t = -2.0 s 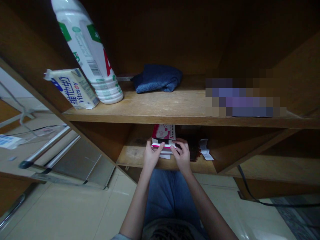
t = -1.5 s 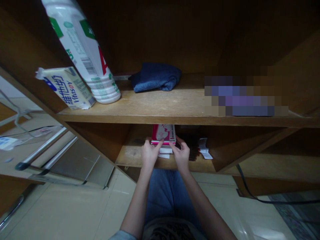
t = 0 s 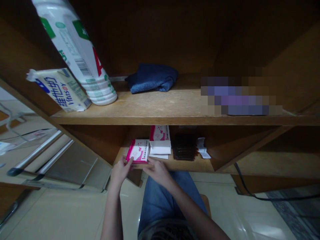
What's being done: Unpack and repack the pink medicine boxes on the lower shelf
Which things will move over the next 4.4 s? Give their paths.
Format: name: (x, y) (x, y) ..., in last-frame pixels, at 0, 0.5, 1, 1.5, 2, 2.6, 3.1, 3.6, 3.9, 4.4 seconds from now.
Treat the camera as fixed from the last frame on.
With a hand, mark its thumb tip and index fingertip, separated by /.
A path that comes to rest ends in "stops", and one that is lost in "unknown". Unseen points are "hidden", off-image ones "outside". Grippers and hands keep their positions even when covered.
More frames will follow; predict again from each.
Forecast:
stack of brown blister packs: (184, 147) (184, 147) (184, 147) (183, 143) (171, 140) (172, 157) (171, 147) (171, 149) (173, 149) (174, 159)
left hand: (134, 157)/(129, 159) (176, 161)/(174, 149) (185, 161)/(178, 147) (179, 154)/(172, 146) (170, 151)/(163, 143) (162, 154)/(161, 147) (169, 154)/(164, 144) (165, 150)/(164, 145) (171, 156)/(165, 144) (167, 161)/(169, 148)
right hand: (143, 168)/(143, 158) (197, 147)/(199, 145) (193, 147)/(194, 145) (192, 145)/(195, 144) (180, 150)/(186, 139) (180, 154)/(178, 141) (175, 158)/(177, 144) (172, 155)/(174, 148) (173, 158)/(176, 144) (176, 162)/(175, 147)

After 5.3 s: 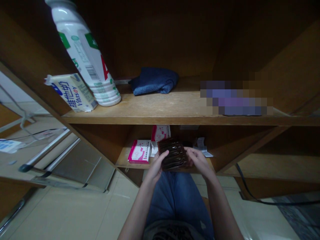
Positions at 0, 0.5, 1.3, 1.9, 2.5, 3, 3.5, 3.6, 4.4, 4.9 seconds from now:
stack of brown blister packs: (173, 154) (172, 154) (172, 155) (172, 155) (172, 155) (172, 156) (176, 163) (177, 165) (173, 160) (168, 159)
folded white paper leaflet: (200, 144) (200, 144) (200, 144) (200, 144) (197, 140) (198, 141) (187, 137) (186, 137) (171, 151) (169, 151)
left hand: (169, 150)/(169, 147) (166, 150)/(167, 147) (167, 152)/(168, 148) (168, 151)/(168, 148) (167, 152)/(167, 148) (168, 153)/(168, 148) (172, 160)/(172, 153) (173, 161)/(173, 153) (171, 158)/(168, 148) (168, 158)/(163, 146)
right hand: (186, 148)/(183, 152) (195, 144)/(196, 146) (202, 146)/(207, 146) (198, 143)/(196, 142) (194, 142)/(194, 145) (196, 144)/(194, 146) (195, 140)/(193, 139) (192, 139)/(193, 136) (177, 148)/(182, 135) (171, 154)/(169, 153)

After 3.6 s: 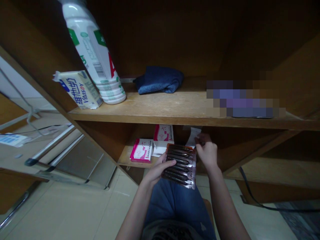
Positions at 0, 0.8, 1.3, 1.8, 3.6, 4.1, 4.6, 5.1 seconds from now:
stack of brown blister packs: (180, 165) (176, 160) (171, 159) (169, 159) hidden (170, 145) (170, 142) (171, 139)
folded white paper leaflet: (193, 137) (180, 151) (175, 150) (171, 149) hidden (170, 135) (170, 130) hidden
left hand: (176, 161)/(176, 153) (174, 157)/(171, 148) (170, 157)/(166, 146) (155, 140)/(155, 136) (156, 146)/(159, 142) (153, 141)/(155, 142) (157, 141)/(155, 141) (159, 141)/(157, 140)
right hand: (196, 139)/(196, 136) (180, 148)/(185, 135) (174, 153)/(171, 152) (172, 153)/(167, 156) unknown

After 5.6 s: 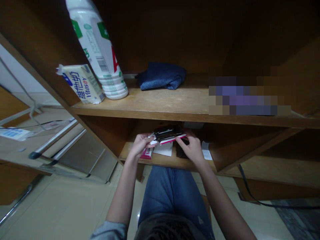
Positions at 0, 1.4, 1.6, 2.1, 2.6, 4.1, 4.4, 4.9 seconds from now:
pink and white medicine box: (165, 137) (167, 135) (168, 136) (168, 135) (168, 135) (142, 143) stops
stack of brown blister packs: (182, 151) (182, 151) (182, 151) (182, 151) (182, 151) (182, 151) (182, 151) (187, 148)
left hand: (156, 138)/(156, 136) (156, 139)/(154, 139) (159, 145)/(157, 147) (161, 146)/(158, 148) (165, 149)/(162, 147) (134, 148)/(131, 142) (134, 150)/(125, 145) (182, 156)/(180, 146)
right hand: (177, 137)/(178, 137) (174, 147)/(171, 147) (175, 150)/(172, 152) (176, 157)/(174, 158) (174, 151)/(175, 152) (146, 162)/(152, 145) (151, 162)/(152, 149) (195, 149)/(199, 145)

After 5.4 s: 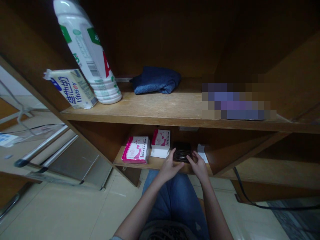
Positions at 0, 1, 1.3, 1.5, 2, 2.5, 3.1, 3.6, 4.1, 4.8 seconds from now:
stack of brown blister packs: (182, 152) (172, 148) (174, 154) (175, 158) (184, 155) (180, 151) (170, 158) (171, 158) (171, 160) (173, 160)
left hand: (183, 163)/(176, 149) (172, 152)/(168, 145) (172, 158)/(169, 148) (173, 161)/(172, 153) (184, 153)/(178, 151) (181, 155)/(171, 141) (167, 160)/(165, 150) (170, 153)/(166, 143) (172, 154)/(168, 147) (173, 169)/(170, 151)
right hand: (187, 155)/(190, 151) (179, 157)/(184, 148) (179, 157)/(182, 151) (178, 159)/(179, 152) (187, 158)/(189, 155) (183, 159)/(191, 148) (175, 161)/(180, 150) (175, 160)/(178, 150) (176, 157)/(176, 150) (175, 169)/(176, 153)

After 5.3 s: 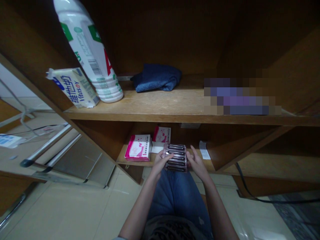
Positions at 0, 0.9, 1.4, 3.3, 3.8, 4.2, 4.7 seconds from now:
pink and white medicine box: (162, 135) (162, 135) (162, 135) hidden (170, 138) stops
stack of brown blister packs: (175, 157) (177, 162) (175, 161) (176, 164) (175, 158) (172, 157) (171, 155)
folded white paper leaflet: (204, 150) (183, 144) (179, 150) (176, 156) (175, 150) stops
left hand: (174, 154)/(173, 150) (178, 161)/(174, 151) (175, 159)/(171, 151) unknown
right hand: (186, 151)/(188, 144) (189, 141)/(189, 142) (179, 149)/(179, 144) (178, 156)/(176, 151) (177, 151)/(177, 150) (175, 151)/(175, 150) (176, 162)/(178, 147)

